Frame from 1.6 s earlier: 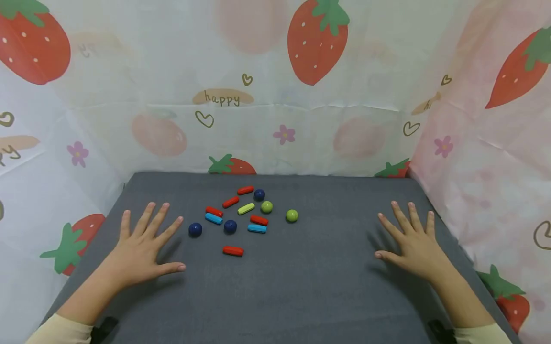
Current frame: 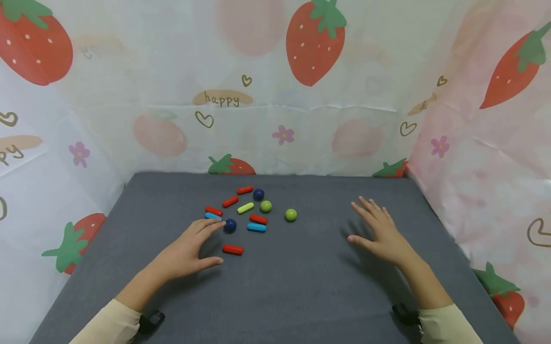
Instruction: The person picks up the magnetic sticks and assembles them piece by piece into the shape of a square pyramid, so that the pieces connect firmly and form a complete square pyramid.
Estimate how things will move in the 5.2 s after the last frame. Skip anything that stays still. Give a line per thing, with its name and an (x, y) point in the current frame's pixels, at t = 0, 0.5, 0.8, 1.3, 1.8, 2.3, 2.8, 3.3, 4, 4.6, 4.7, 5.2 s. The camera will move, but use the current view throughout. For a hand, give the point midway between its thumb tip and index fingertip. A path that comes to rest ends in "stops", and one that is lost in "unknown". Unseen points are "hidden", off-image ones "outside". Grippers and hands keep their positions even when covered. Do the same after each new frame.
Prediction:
red magnetic stick: (232, 249) (232, 249) (232, 249) (232, 249) (232, 249) (233, 249) (233, 249) (235, 248) (256, 236) (274, 232) (277, 231) (288, 228)
green magnetic ball: (291, 215) (291, 215) (291, 215) (291, 215) (291, 215) (291, 215) (291, 215) (290, 215) (291, 214) (295, 216) (297, 218) (308, 224)
left hand: (225, 238) (227, 235) (229, 239) (231, 242) (231, 242) (232, 244) (232, 245) (234, 244) (253, 235) (271, 231) (274, 230) (283, 226)
right hand: (342, 218) (330, 213) (323, 210) (311, 206) (301, 206) (295, 206) (289, 208) (286, 210) (285, 211) (289, 213) (291, 213) (301, 220)

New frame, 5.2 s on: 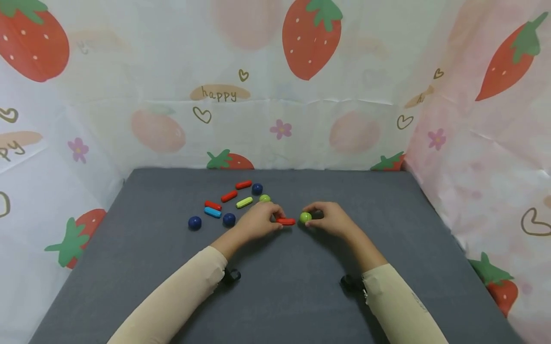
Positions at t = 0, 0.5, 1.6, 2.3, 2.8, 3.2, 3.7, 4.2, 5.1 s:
dark blue magnetic ball: (229, 220) (229, 220) (229, 220) (229, 220) (229, 220) (229, 220) (228, 219) (230, 219) (249, 218)
left hand: (281, 220) (285, 218) (288, 219) (267, 211) (242, 207) (232, 210) (231, 215) (233, 216) (251, 215)

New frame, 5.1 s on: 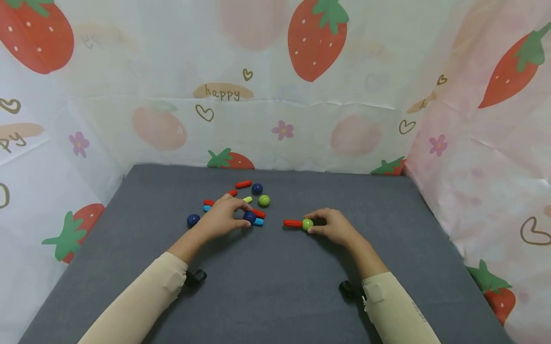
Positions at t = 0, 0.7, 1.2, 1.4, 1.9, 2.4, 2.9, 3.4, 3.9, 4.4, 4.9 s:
red magnetic stick: (294, 224) (293, 224) (293, 224) (293, 225) (297, 228) (297, 232) (299, 234) stops
green magnetic ball: (307, 225) (307, 225) (307, 225) (308, 225) (311, 233) (307, 244) (302, 250) stops
dark blue magnetic ball: (249, 218) (271, 220) (277, 224) (279, 224) (282, 222) (287, 220) (296, 221) stops
left hand: (251, 215) (271, 217) (277, 221) (277, 221) (280, 220) (286, 217) (292, 217) stops
right hand: (301, 221) (300, 220) (300, 220) (300, 221) (304, 229) (303, 238) (299, 244) (298, 244) (302, 213) (297, 219) (295, 219)

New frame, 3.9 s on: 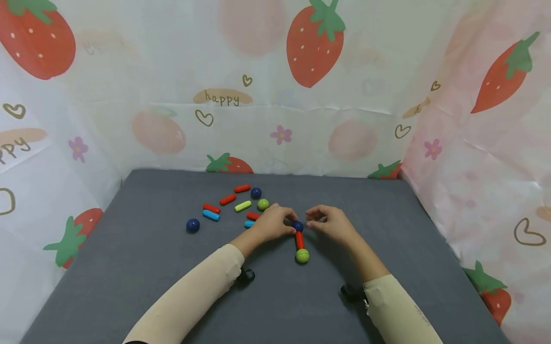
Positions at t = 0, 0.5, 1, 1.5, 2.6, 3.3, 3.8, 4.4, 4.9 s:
light blue magnetic stick: (249, 225) (249, 225) (249, 225) hidden (254, 226) (255, 224) (269, 220) (282, 224) (285, 227)
left hand: (293, 222) (294, 222) (290, 222) (266, 218) (248, 220) (250, 220) (262, 217) (275, 220) (277, 223)

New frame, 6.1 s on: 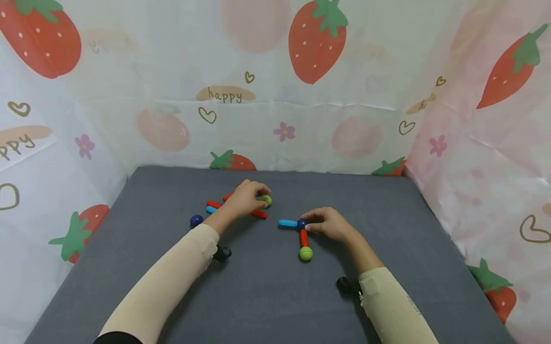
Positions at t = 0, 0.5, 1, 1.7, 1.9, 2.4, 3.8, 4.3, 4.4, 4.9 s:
red magnetic stick: (304, 238) (304, 238) (304, 238) (304, 239) (303, 239) (304, 238) (301, 239) (297, 244) (296, 245) (289, 251)
green magnetic ball: (306, 253) (306, 253) (306, 254) (306, 254) (305, 254) (306, 253) (299, 255) (292, 258) (289, 260) (277, 262)
dark blue magnetic ball: (302, 225) (302, 225) (301, 224) (302, 224) (302, 224) (302, 225) (301, 226) (301, 230) (301, 232) (300, 241)
green magnetic ball: (267, 201) (266, 200) (268, 200) (267, 212) (266, 218) (265, 224) (271, 225) stops
left hand: (267, 198) (267, 198) (267, 198) (266, 209) (267, 214) (266, 221) (270, 221) stops
right hand: (298, 220) (298, 220) (298, 220) (298, 220) (298, 220) (298, 220) (297, 221) (297, 226) (297, 227) (295, 235)

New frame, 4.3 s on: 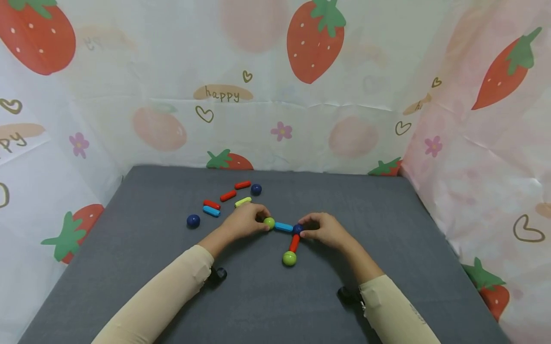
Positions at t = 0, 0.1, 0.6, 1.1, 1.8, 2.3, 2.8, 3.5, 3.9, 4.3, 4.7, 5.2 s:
red magnetic stick: (294, 244) (294, 245) (287, 251) (277, 257) (266, 253) stops
green magnetic ball: (289, 258) (287, 260) (274, 262) (261, 262) (249, 254) stops
dark blue magnetic ball: (298, 229) (298, 231) (297, 240) (292, 248) (283, 252) stops
light blue magnetic stick: (283, 227) (283, 227) (284, 232) (284, 235) (281, 236) stops
green magnetic ball: (269, 224) (269, 224) (272, 222) (278, 222) (281, 223) stops
left hand: (268, 220) (268, 220) (270, 219) (276, 220) (278, 220) (279, 220) (278, 221) (267, 213) (256, 209) (256, 211) (257, 213) (261, 216)
right hand: (294, 225) (294, 227) (293, 234) (288, 242) (280, 244) (286, 217) (279, 218) stops

